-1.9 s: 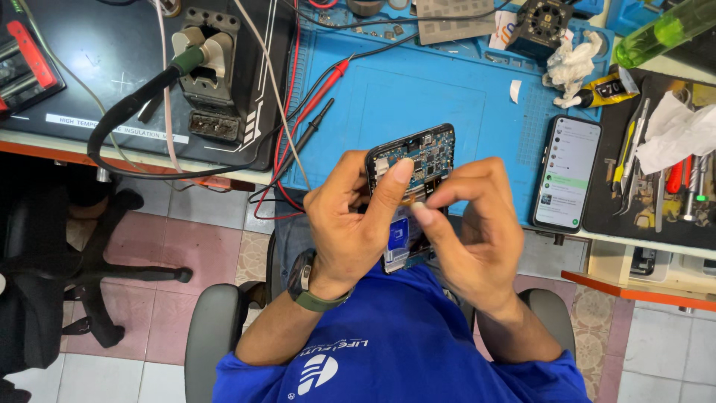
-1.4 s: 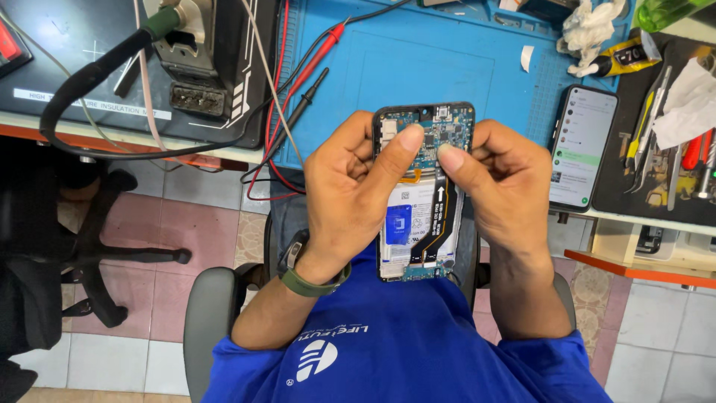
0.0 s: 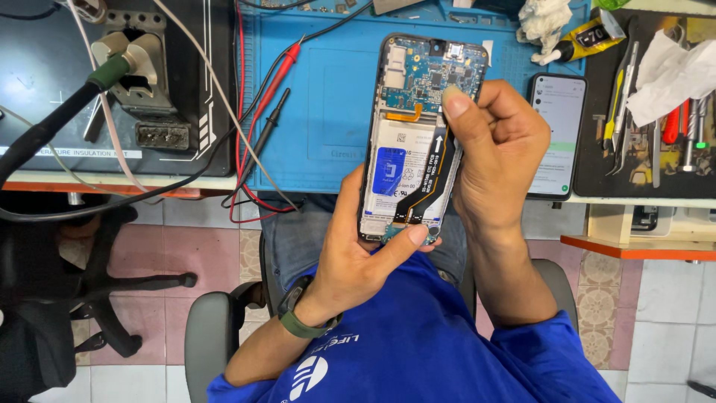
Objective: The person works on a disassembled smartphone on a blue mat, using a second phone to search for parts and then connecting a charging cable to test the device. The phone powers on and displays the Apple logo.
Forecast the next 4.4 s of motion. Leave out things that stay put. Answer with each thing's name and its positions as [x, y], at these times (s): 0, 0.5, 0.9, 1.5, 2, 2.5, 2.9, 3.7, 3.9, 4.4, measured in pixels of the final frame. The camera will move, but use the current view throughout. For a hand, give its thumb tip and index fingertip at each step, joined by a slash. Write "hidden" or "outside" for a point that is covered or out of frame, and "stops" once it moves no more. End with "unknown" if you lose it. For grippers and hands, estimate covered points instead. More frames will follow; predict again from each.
disassembled black smartphone: [422, 140] [420, 137] [425, 136] [432, 144] [429, 196] [423, 200] [418, 207] [415, 201] [408, 205] [394, 164]
left hand: [419, 226]/[395, 158] [418, 225]/[392, 151] [403, 214]/[393, 147] [416, 228]/[398, 156] [415, 204]/[403, 149] [410, 199]/[400, 152] [408, 212]/[396, 169] [405, 200]/[397, 165] [399, 203]/[389, 166] [396, 237]/[394, 198]
right hand: [457, 99]/[454, 110] [456, 94]/[451, 106] [459, 93]/[454, 106] [472, 116]/[474, 127] [459, 186]/[463, 181] [452, 194]/[460, 181] [443, 208]/[454, 197] [437, 192]/[445, 184] [429, 186]/[432, 183] [416, 128]/[418, 135]

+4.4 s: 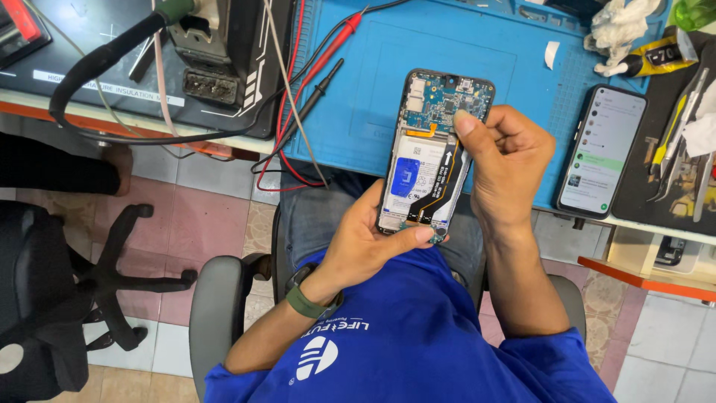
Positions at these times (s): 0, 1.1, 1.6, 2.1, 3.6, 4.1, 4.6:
disassembled black smartphone: [435, 154] [379, 144] [356, 115] [374, 58] [406, 47] [409, 48] [399, 49]
white charging cable: [292, 103] [292, 103] [292, 103] [283, 118] [447, 216] [424, 189] [450, 176]
left hand: [424, 228]/[428, 189] [387, 219]/[393, 198] [385, 192]/[389, 167] [397, 152]/[403, 123] [432, 134]/[445, 111] [440, 137]/[447, 117] [445, 145]/[447, 134]
right hand: [465, 120]/[465, 129] [437, 170]/[417, 187] [392, 194]/[391, 162] [332, 197]/[331, 174] [457, 246]/[469, 235] [440, 185]/[429, 186] [441, 182]/[432, 188]

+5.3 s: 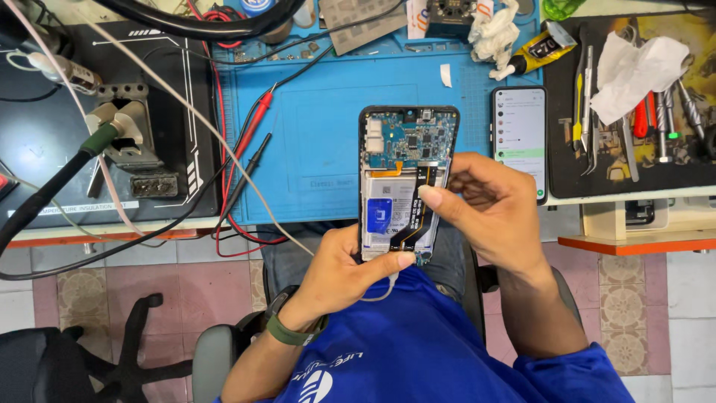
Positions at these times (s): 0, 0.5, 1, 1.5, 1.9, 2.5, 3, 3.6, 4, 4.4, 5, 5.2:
disassembled black smartphone: [405, 185] [424, 148] [410, 174] [403, 207] [394, 198] [385, 186] [382, 178] [378, 173] [380, 175] [378, 175] [372, 178] [371, 178]
left hand: [407, 254]/[413, 228] [437, 218]/[428, 159] [393, 224]/[394, 163] [341, 233]/[386, 186] [341, 200]/[371, 173] [343, 190]/[363, 151] [333, 180]/[361, 137] [327, 178]/[364, 134] [327, 183]/[361, 134] [326, 185]/[360, 141] [326, 186]/[348, 149] [325, 185]/[345, 145]
right hand: [433, 194]/[431, 165] [430, 182]/[435, 157] [433, 180]/[444, 141] [419, 175]/[420, 159] [403, 160]/[406, 151] [391, 147]/[394, 138] [386, 132]/[391, 125] [382, 128]/[386, 116] [384, 130]/[387, 121] [382, 132]/[389, 107] [373, 133]/[382, 101] [372, 133]/[380, 102]

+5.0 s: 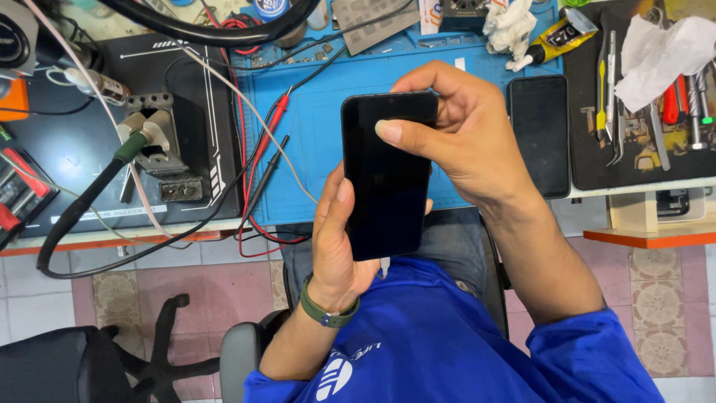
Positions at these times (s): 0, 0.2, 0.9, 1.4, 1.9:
disassembled black smartphone: [388, 176] [387, 175] [388, 96] outside [353, 124]
left hand: [343, 184]/[364, 147] [342, 184]/[361, 144] [336, 105]/[377, 50] [277, 26]/outside [312, 141]/[348, 107]
right hand: [389, 131]/[397, 98] [388, 131]/[395, 99] [536, 147]/[597, 116] [509, 176]/[550, 142] [525, 187]/[558, 152]

